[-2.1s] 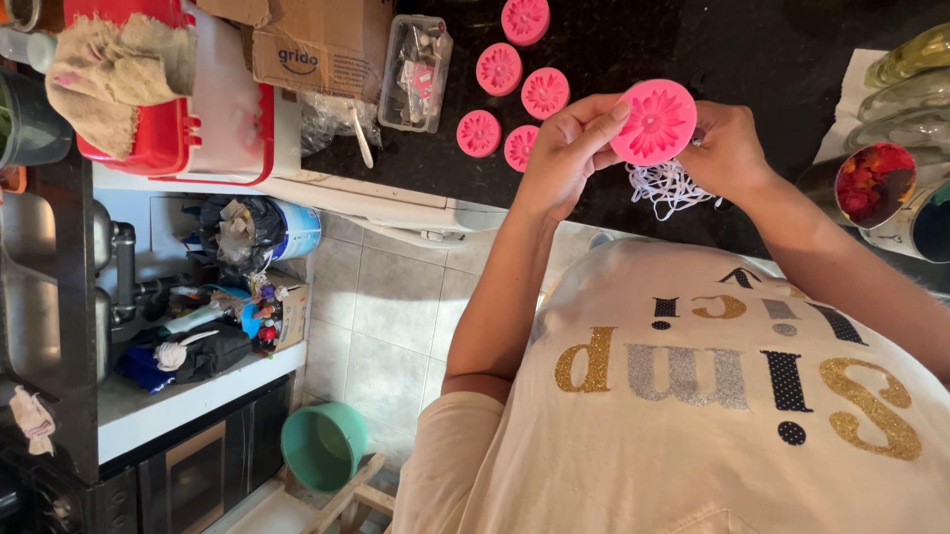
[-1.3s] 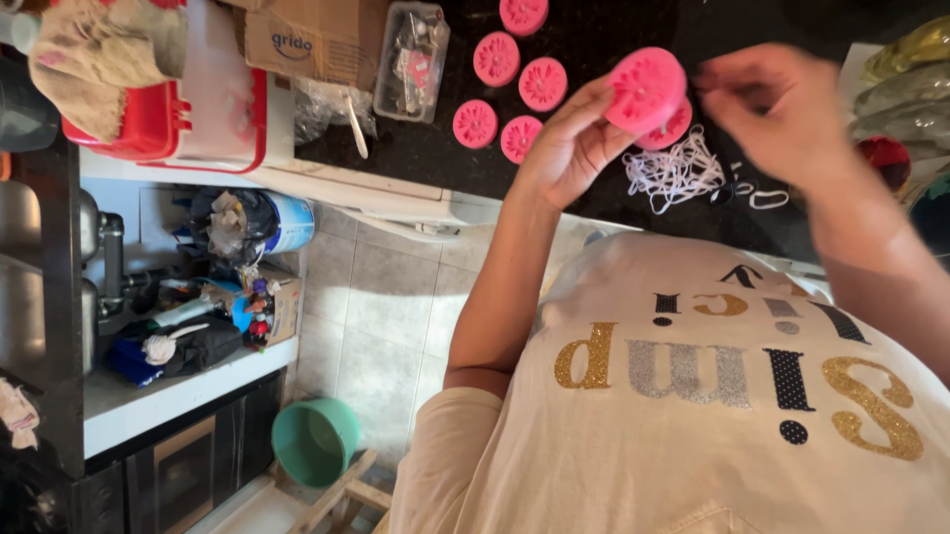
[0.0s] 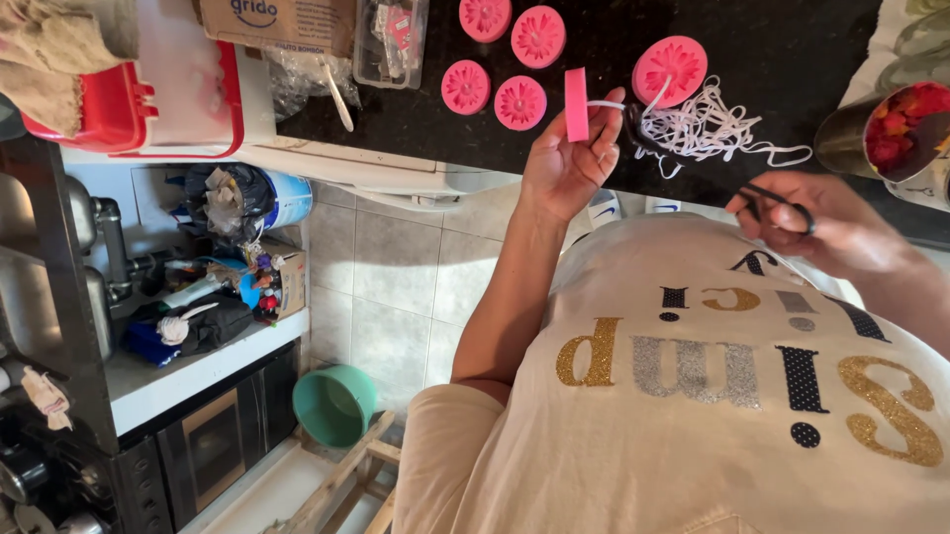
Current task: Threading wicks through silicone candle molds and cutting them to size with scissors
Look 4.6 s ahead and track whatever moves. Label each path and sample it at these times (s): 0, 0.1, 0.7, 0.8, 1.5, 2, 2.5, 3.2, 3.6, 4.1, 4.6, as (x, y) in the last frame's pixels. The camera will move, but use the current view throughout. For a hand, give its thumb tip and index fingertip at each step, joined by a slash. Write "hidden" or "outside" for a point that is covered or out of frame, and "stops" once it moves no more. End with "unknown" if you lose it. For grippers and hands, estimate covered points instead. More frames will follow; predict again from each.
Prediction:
pink silicone flower mold: (576, 104) (578, 106) (583, 113) (586, 111) (588, 111) (616, 119) (633, 72) outside stops
pink silicone flower mold: (671, 70) (671, 70) (671, 70) (671, 70) (671, 70) (671, 70) (671, 70) (671, 70) (675, 73) (670, 91) (659, 101)
black wick trimmer scissors: (727, 178) (708, 179) (694, 171) (695, 169) (749, 121) (742, 135) (739, 151) stops
left hand: (581, 109)/(606, 107) (584, 110)/(612, 107) (588, 117)/(618, 104) (587, 114)/(617, 108) (586, 113)/(614, 112) (602, 111)/(602, 118) (593, 106)/(618, 120) (612, 120)/(623, 117) (660, 89)/(682, 26) (653, 86)/(666, 73) (650, 121)/(655, 70)
right hand: (774, 214)/(727, 211) (753, 216)/(716, 216) (735, 204)/(704, 212) (736, 203)/(705, 210) (757, 161)/(764, 155) (736, 172)/(764, 160) (660, 67)/(657, 49) outside (732, 93)/(729, 68) (707, 73)/(679, 27) (663, 103)/(657, 80)

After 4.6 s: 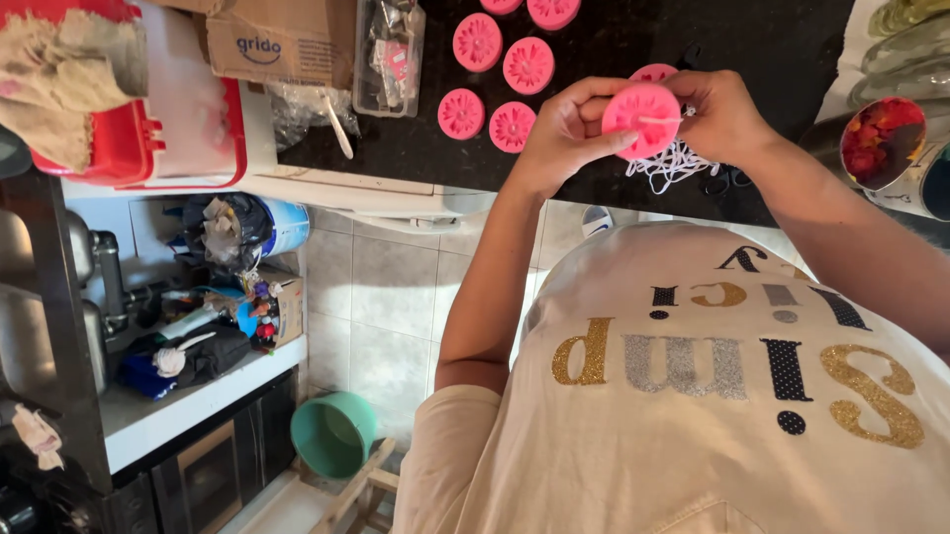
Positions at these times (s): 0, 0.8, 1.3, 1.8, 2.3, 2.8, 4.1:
pink silicone flower mold: (641, 120) (644, 112) (645, 111) (597, 108) (595, 118) (583, 125) (568, 126)
black wick trimmer scissors: (723, 175) (723, 175) (723, 175) (713, 149) (703, 147) (699, 142) (671, 194)
left hand: (634, 139)/(636, 92) (624, 126)/(630, 92) (625, 125)/(631, 91) (575, 122)/(587, 100) (575, 131)/(592, 113) (567, 140)/(583, 131) (565, 137)/(574, 139)
right hand: (646, 122)/(638, 102) (644, 122)/(642, 106) (645, 120)/(643, 108) (723, 198)/(741, 165) (694, 190)/(726, 170) (681, 186)/(733, 168) (737, 223)/(685, 225)

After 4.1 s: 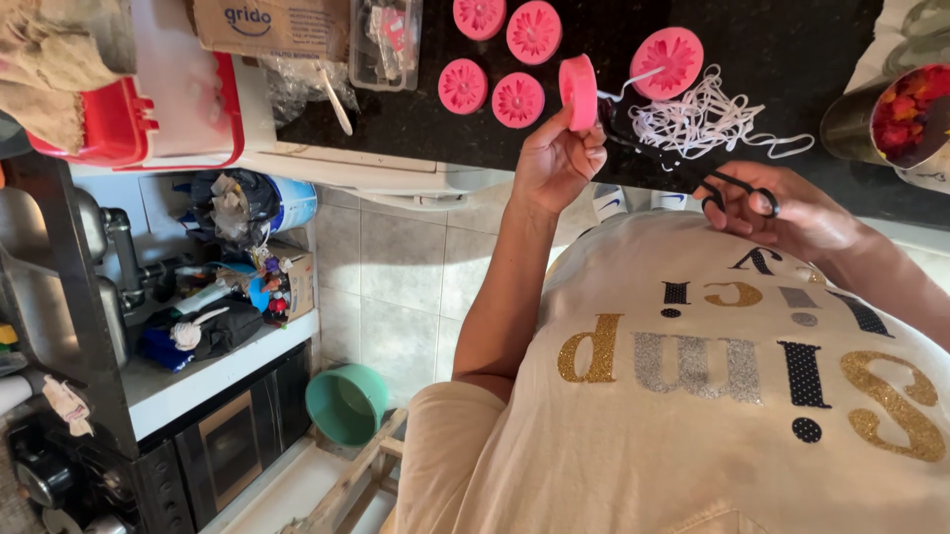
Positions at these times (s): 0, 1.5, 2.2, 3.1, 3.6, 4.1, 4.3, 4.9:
pink silicone flower mold: (577, 93) (576, 101) outside outside hidden hidden hidden hidden
pink silicone flower mold: (668, 62) (668, 62) (668, 62) (681, 66) (681, 81) (661, 73) stops
black wick trimmer scissors: (687, 168) (671, 153) (770, 95) (751, 103) (766, 150) stops
left hand: (574, 106)/(584, 107) (582, 119)/(588, 120) outside (682, 118)/(690, 1) (676, 105)/(691, 43) (637, 65)/(645, 53) (627, 72)/(639, 63) (624, 64)/(640, 62)
right hand: (758, 200)/(701, 200) (722, 189)/(689, 189) (766, 151)/(783, 139) (757, 167)/(779, 135) (712, 49)/(680, 14) (670, 84)/(665, 68) (674, 84)/(663, 71) (673, 80)/(668, 78)

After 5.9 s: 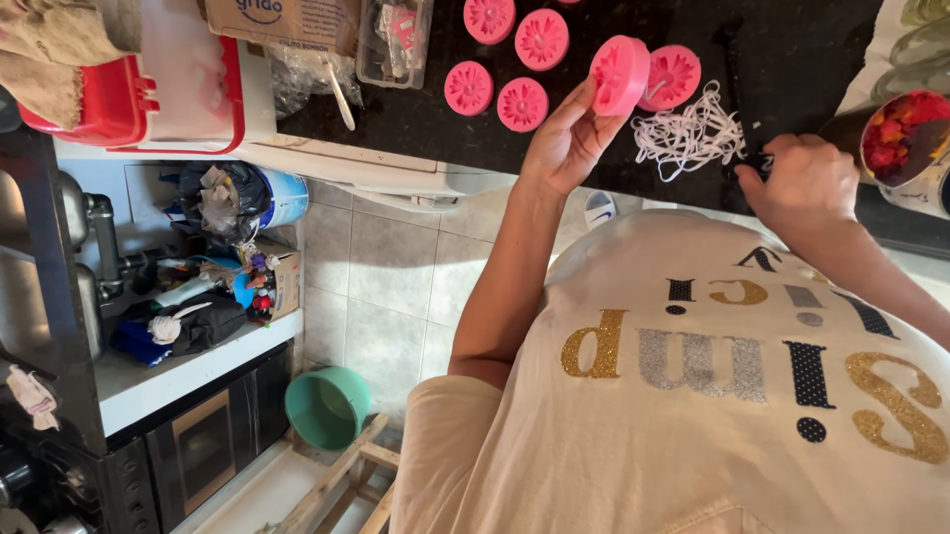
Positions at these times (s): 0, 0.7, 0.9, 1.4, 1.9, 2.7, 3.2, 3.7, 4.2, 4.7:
pink silicone flower mold: (619, 76) (596, 83) (598, 88) (599, 88) (601, 91) (609, 12) outside hidden hidden hidden
black wick trimmer scissors: (742, 119) (748, 131) (699, 164) (686, 157) (684, 150) (747, 108) (741, 116) (758, 159) stops
left hand: (589, 88)/(608, 71) (580, 94)/(606, 81) (576, 96)/(608, 86) (583, 105)/(609, 89) (595, 113)/(616, 102) (584, 12)/(587, 6) outside (679, 114)/(670, 49) (686, 116)/(661, 64) (651, 79)/(647, 69)
right hand: (740, 169)/(772, 154) (768, 175)/(760, 168) (747, 213)/(716, 196) (739, 193)/(698, 191) (736, 190)/(698, 188) (751, 158)/(766, 152) (759, 175)/(770, 165) (752, 140)/(758, 118) (695, 51)/(667, 45) (673, 72)/(663, 47)

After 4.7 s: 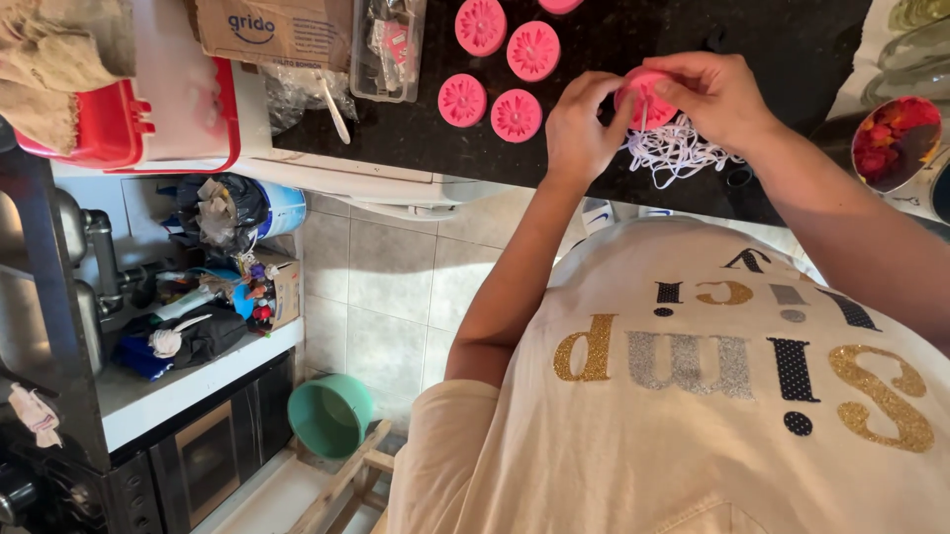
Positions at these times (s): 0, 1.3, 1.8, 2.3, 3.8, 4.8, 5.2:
pink silicone flower mold: (647, 99) (652, 109) (647, 99) (635, 90) (614, 89) (624, 96) (627, 97)
left hand: (633, 93)/(629, 83) outside (639, 108)/(632, 92) (618, 105)/(617, 93) (593, 104)/(601, 95) (611, 108)/(614, 100) (613, 118)/(612, 92)
right hand: (655, 85)/(645, 61) (655, 95)/(643, 74) (658, 79)/(651, 58) (636, 114)/(639, 95) (654, 94)/(651, 73) (634, 116)/(638, 97) (636, 116)/(643, 96)

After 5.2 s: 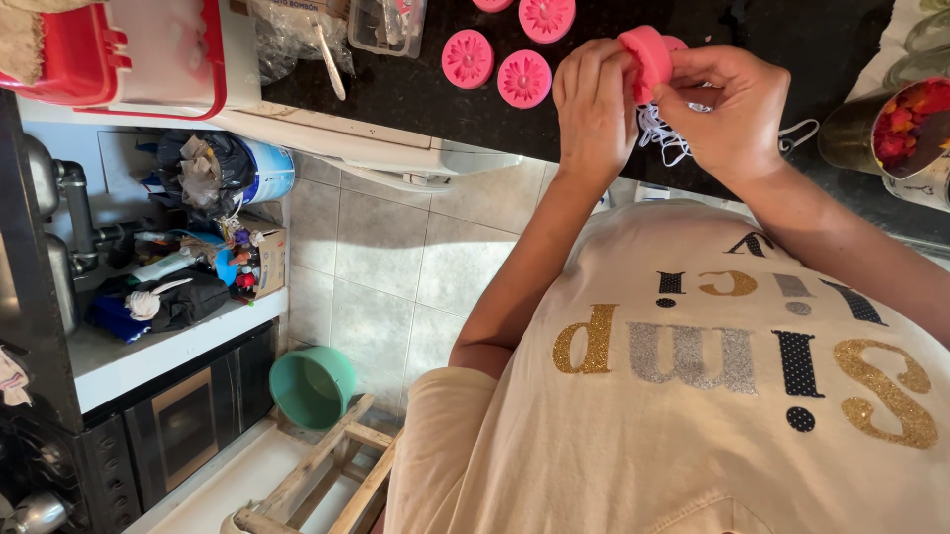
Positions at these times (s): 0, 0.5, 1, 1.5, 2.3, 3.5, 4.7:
pink silicone flower mold: (646, 62) (626, 74) (602, 78) (595, 93) (604, 105) outside hidden
pink silicone flower mold: (675, 46) (675, 46) (675, 46) (675, 46) (675, 46) (675, 46) (675, 88)
black wick trimmer scissors: hidden hidden (751, 119) (722, 149) (682, 158) (746, 122) hidden
left hand: (627, 87)/(630, 58) (656, 117)/(625, 46) (624, 109)/(611, 56) (609, 85)/(607, 92) (610, 92)/(630, 92) (666, 13)/outside (661, 81)/(665, 68)
right hand: (655, 83)/(664, 61) (713, 103)/(720, 90) (742, 163)/(767, 139) (764, 203)/(744, 192) (722, 191)/(700, 191) (748, 158)/(768, 136) (661, 93)/(657, 76)

